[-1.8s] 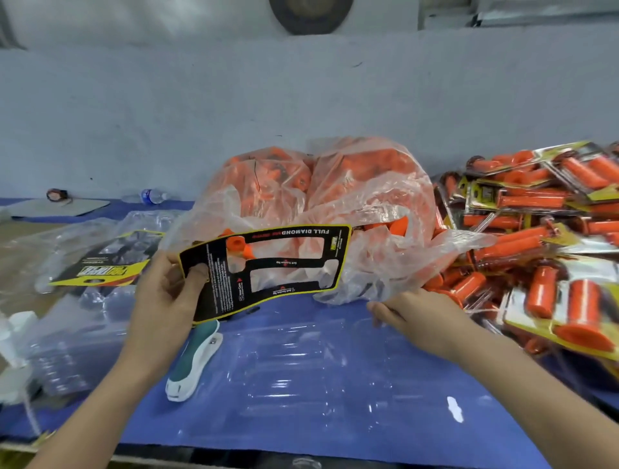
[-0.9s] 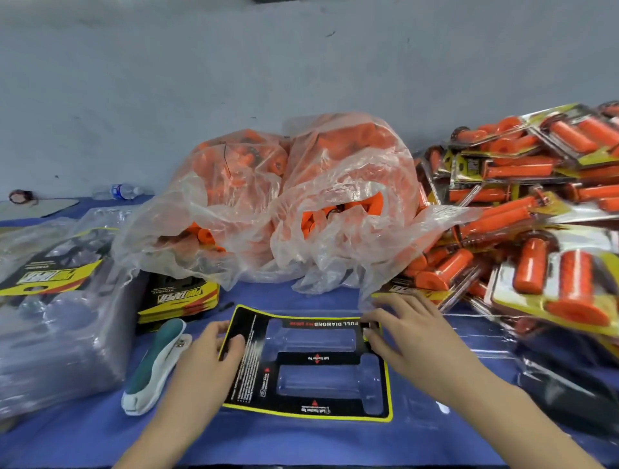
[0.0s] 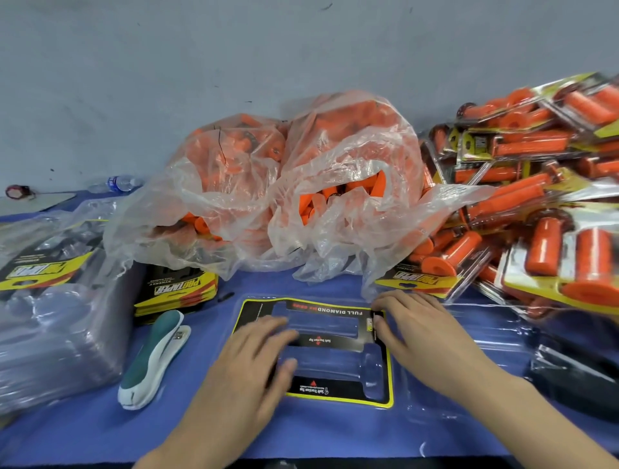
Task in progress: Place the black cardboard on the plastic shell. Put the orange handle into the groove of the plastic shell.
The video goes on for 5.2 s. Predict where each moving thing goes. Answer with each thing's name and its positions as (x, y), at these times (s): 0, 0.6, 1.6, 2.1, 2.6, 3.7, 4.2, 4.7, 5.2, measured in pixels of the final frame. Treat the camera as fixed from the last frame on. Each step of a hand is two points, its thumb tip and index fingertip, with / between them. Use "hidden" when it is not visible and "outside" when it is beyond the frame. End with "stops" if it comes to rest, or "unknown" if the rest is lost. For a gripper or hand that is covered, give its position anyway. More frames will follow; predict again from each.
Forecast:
orange handlebar grip: hidden hidden hidden hidden hidden (319, 253) (308, 267) (313, 320) (315, 320)
left hand: (294, 360)/(297, 336) (363, 408)/(379, 404) (287, 340)/(294, 321) (299, 274)/(314, 261) (325, 200)/(311, 205) (323, 268)/(305, 222) (269, 263)/(269, 276) (278, 308)/(272, 322) (269, 292)/(264, 308)
right hand: (376, 315)/(369, 308) (375, 319)/(374, 308) (375, 309)/(369, 296) (369, 274)/(359, 264) (396, 247)/(384, 236) (344, 251)/(342, 230) (367, 273)/(353, 254) (365, 308)/(361, 289) (363, 306)/(356, 293)

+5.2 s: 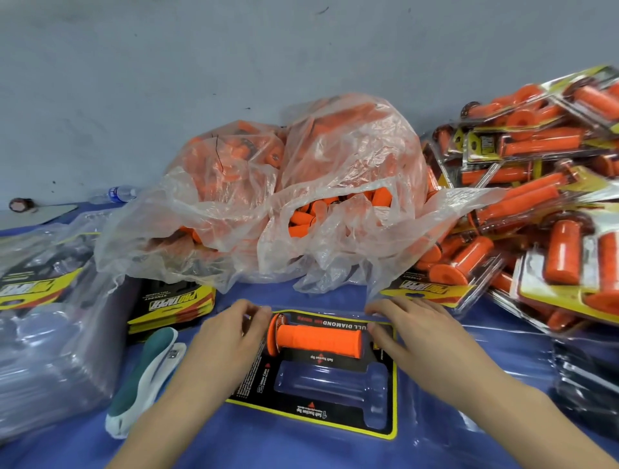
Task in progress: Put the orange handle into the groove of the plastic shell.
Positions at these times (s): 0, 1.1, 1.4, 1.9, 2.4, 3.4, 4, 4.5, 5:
clear plastic clamshell: (404, 377) (404, 377) (404, 377) (404, 377) (404, 377) (404, 377) (404, 377) (404, 377) (328, 369)
orange handlebar grip: hidden hidden hidden (136, 242) (298, 297) (325, 339) (330, 380) (329, 381) (333, 395)
left hand: (268, 307)/(263, 325) (227, 251)/(216, 257) (231, 251)/(218, 258) (111, 218)/(96, 234) (256, 263)/(253, 298) (303, 333)/(299, 320) (299, 353)/(298, 336) (227, 340)/(218, 371) (234, 356)/(233, 377)
right hand: (369, 322)/(362, 307) (376, 276)/(363, 271) (371, 281)/(359, 276) (366, 285)/(349, 273) (333, 305)/(316, 292) (402, 309)/(374, 282) (387, 330)/(366, 307) (464, 461)/(470, 443) outside

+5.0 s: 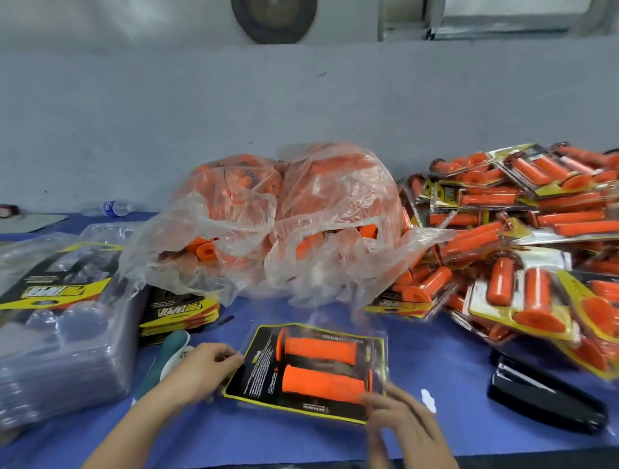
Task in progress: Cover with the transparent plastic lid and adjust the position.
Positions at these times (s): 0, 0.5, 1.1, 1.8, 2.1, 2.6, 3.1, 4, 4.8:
black and yellow printed card: (308, 372) (314, 353) (329, 351) (315, 374) (322, 381) (305, 374) (322, 370) (338, 352) (346, 356)
clear plastic clamshell: (324, 363) (314, 351) (329, 348) (315, 375) (322, 382) (305, 374) (322, 370) (338, 353) (349, 356)
orange handlebar grip: (317, 349) (320, 337) (336, 334) (311, 347) (311, 357) (289, 351) (305, 360) (329, 365) (334, 367)
orange handlebar grip: (327, 385) (340, 363) (352, 360) (340, 367) (349, 357) (321, 343) (327, 334) (325, 334) (320, 340)
left hand: (242, 355)/(241, 372) (323, 403)/(325, 381) (301, 372)/(289, 380) (258, 386)/(274, 393) (292, 403)/(298, 410) (278, 401)/(289, 401) (291, 384)/(291, 391) (291, 370)/(277, 371) (282, 380)/(292, 377)
right hand: (378, 434)/(362, 431) (376, 375)/(362, 383) (387, 368)/(398, 381) (347, 383)/(342, 391) (327, 406)/(321, 420) (336, 410)/(312, 407) (367, 399)/(341, 399) (356, 381)/(364, 382) (347, 376)/(349, 383)

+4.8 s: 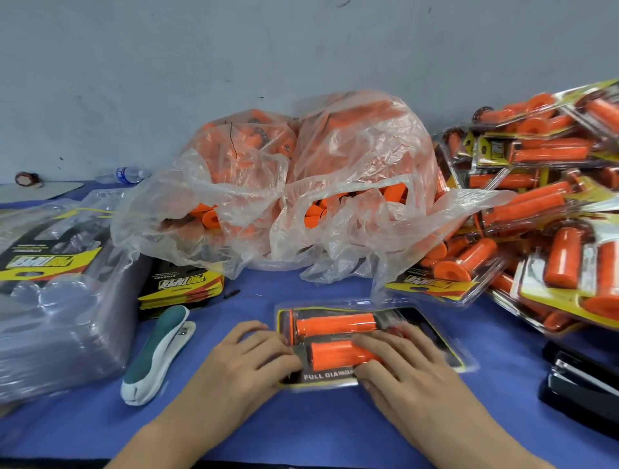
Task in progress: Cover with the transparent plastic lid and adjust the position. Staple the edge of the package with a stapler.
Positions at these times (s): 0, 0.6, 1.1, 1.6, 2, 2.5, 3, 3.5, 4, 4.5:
black and yellow printed card: (363, 343) (364, 372) (369, 367) (371, 365) (369, 367) (354, 370) (310, 359) (315, 340) (322, 330) (324, 329)
clear plastic clamshell: (366, 343) (364, 372) (369, 367) (371, 365) (369, 367) (354, 370) (310, 359) (315, 340) (322, 330) (324, 329)
orange handlebar grip: (348, 354) (372, 372) (385, 360) (386, 357) (388, 360) (374, 356) (322, 335) (322, 318) (334, 310) (334, 309)
orange handlebar grip: (332, 325) (328, 353) (334, 355) (336, 352) (337, 355) (325, 373) (313, 377) (321, 357) (330, 342) (329, 340)
teal and white stapler: (158, 355) (158, 355) (158, 355) (158, 355) (158, 355) (158, 355) (158, 355) (158, 355) (160, 345) (252, 411)
left hand: (286, 368)/(297, 366) (296, 394)/(293, 388) (310, 391)/(303, 388) (305, 386)/(297, 375) (297, 392)/(293, 385) (298, 422)/(274, 416) (322, 414)/(335, 432) (313, 382)/(308, 386) (182, 348)/(159, 330) (277, 350)/(283, 394)
right hand: (363, 369)/(365, 376) (360, 422)/(357, 407) (330, 414)/(324, 417) (331, 423)/(327, 422) (320, 418)/(321, 425) (346, 432)/(335, 441) (369, 425)/(359, 412) (341, 413)/(333, 395) (348, 387)/(338, 374) (349, 389)/(343, 378)

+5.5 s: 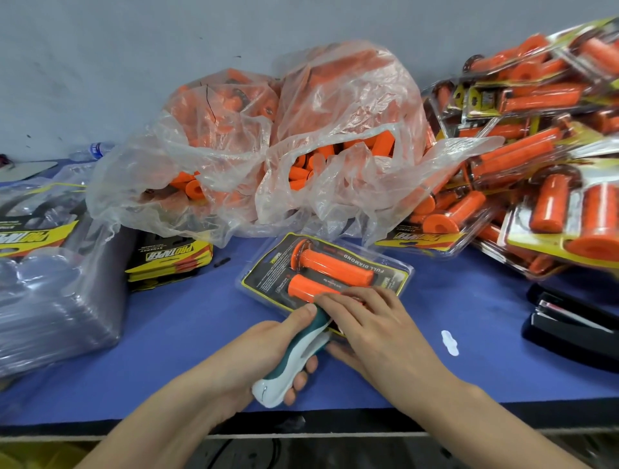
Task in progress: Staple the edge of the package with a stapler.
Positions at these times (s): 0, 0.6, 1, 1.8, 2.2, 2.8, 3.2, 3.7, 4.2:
black and yellow printed card: (324, 280) (328, 282) (322, 310) (333, 333) (316, 323) (345, 283) (357, 302) (363, 303) (349, 298)
clear plastic clamshell: (324, 280) (328, 282) (322, 310) (333, 333) (316, 323) (345, 283) (358, 302) (365, 303) (351, 298)
orange handlebar grip: (333, 266) (337, 265) (326, 283) (318, 301) (292, 307) (337, 290) (361, 304) (368, 306) (338, 309)
orange handlebar grip: (317, 293) (334, 299) (353, 309) (363, 289) (318, 280) (316, 268) (324, 286) (328, 287) (316, 280)
teal and white stapler: (293, 356) (194, 324) (169, 311) stops
left hand: (322, 303)/(325, 356) (220, 281)/(198, 323) (258, 298)/(260, 277) (280, 338)/(276, 352) (267, 291)/(270, 300) (274, 300)/(286, 312) (291, 316)/(289, 333) (280, 284)/(281, 326) (267, 312)/(261, 337)
right hand: (328, 336)/(323, 300) (346, 329)/(340, 324) (415, 331)/(384, 329) (366, 352)/(354, 361) (410, 319)/(364, 312) (360, 317)/(343, 312) (324, 346)/(313, 342) (318, 349)/(313, 352) (350, 326)/(351, 336)

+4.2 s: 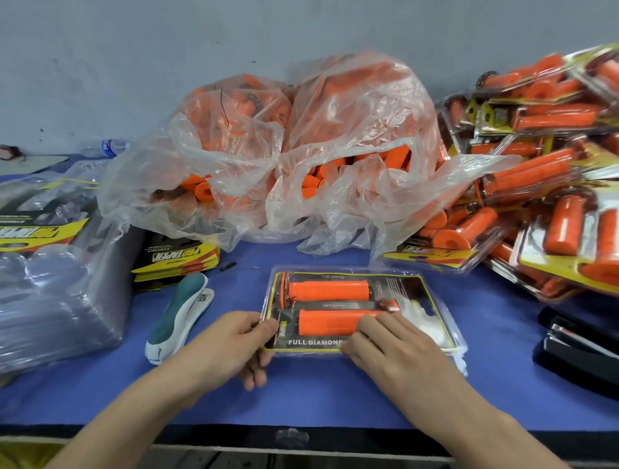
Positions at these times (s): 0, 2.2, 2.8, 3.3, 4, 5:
black and yellow printed card: (358, 311) (305, 289) (305, 289) (307, 287) (336, 273) (466, 195)
clear plastic clamshell: (360, 311) (305, 289) (305, 289) (307, 287) (336, 273) (466, 195)
orange handlebar grip: (346, 322) (292, 294) (292, 296) (294, 286) (319, 281) (439, 181)
orange handlebar grip: (325, 291) (298, 265) (299, 267) (303, 266) (372, 300) (487, 228)
teal and white stapler: (179, 317) (315, 361) (313, 371) (189, 323) (211, 291) (211, 291)
left hand: (274, 321)/(266, 347) (342, 317)/(338, 378) (342, 320)/(346, 365) (207, 293)/(194, 330) (291, 209)/(321, 216) (469, 229)/(475, 220)
right hand: (358, 340)/(359, 351) (370, 337)/(358, 348) (343, 358)/(334, 318) (353, 322)/(347, 320) (404, 243)/(384, 250) outside

